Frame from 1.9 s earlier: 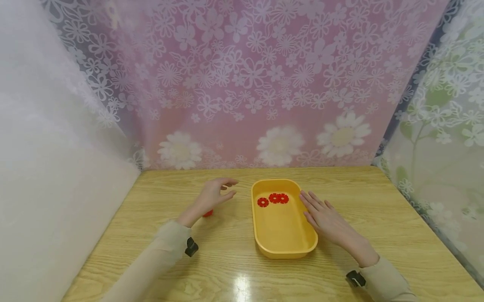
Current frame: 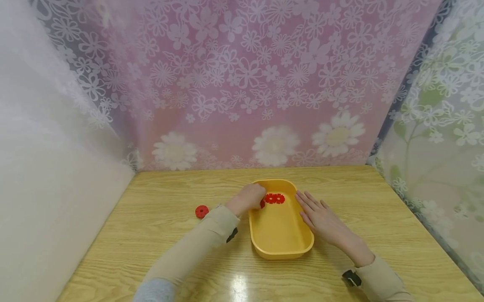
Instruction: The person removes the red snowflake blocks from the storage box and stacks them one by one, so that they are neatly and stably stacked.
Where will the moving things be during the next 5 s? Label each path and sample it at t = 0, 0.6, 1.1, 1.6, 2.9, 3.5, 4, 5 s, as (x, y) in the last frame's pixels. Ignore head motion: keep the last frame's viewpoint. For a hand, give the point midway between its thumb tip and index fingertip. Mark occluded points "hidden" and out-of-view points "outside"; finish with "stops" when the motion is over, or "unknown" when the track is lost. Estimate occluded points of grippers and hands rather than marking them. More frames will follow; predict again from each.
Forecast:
red snowflake block: (262, 204) (264, 207) (266, 200) (266, 197) (212, 198) (201, 205) (201, 210) (201, 211)
left hand: (265, 202) (268, 208) (275, 202) (275, 198) (221, 199) (208, 205) (208, 210) (209, 210)

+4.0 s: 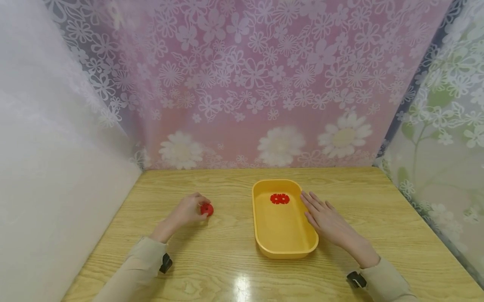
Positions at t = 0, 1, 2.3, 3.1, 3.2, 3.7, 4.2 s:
left hand: (214, 209) (215, 209) (250, 183) (280, 187) (282, 190) (286, 196) (284, 200)

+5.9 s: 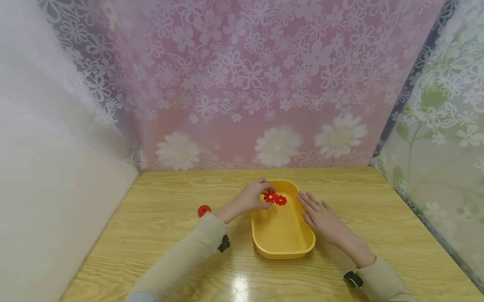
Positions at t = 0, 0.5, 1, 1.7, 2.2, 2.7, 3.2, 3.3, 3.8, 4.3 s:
red snowflake block: (270, 196) (249, 193) (227, 195) (205, 202) (203, 208) stops
left hand: (278, 198) (257, 194) (235, 195) (214, 202) (211, 208) (211, 209) (211, 209) (212, 208) (214, 195) (232, 187)

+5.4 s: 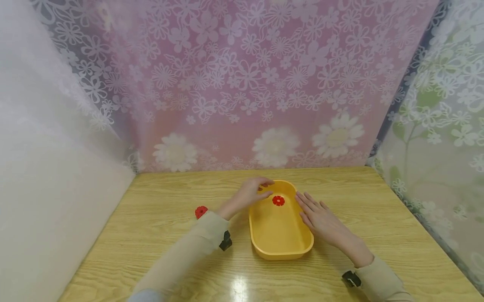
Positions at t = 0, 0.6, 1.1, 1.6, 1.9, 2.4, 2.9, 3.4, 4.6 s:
red snowflake block: (278, 200) (278, 200) (278, 202) (277, 208) (278, 208) (276, 200) (265, 196) (242, 193) hidden
left hand: (278, 188) (288, 198) (285, 203) (285, 208) (284, 209) (284, 203) (273, 198) (251, 195) unknown

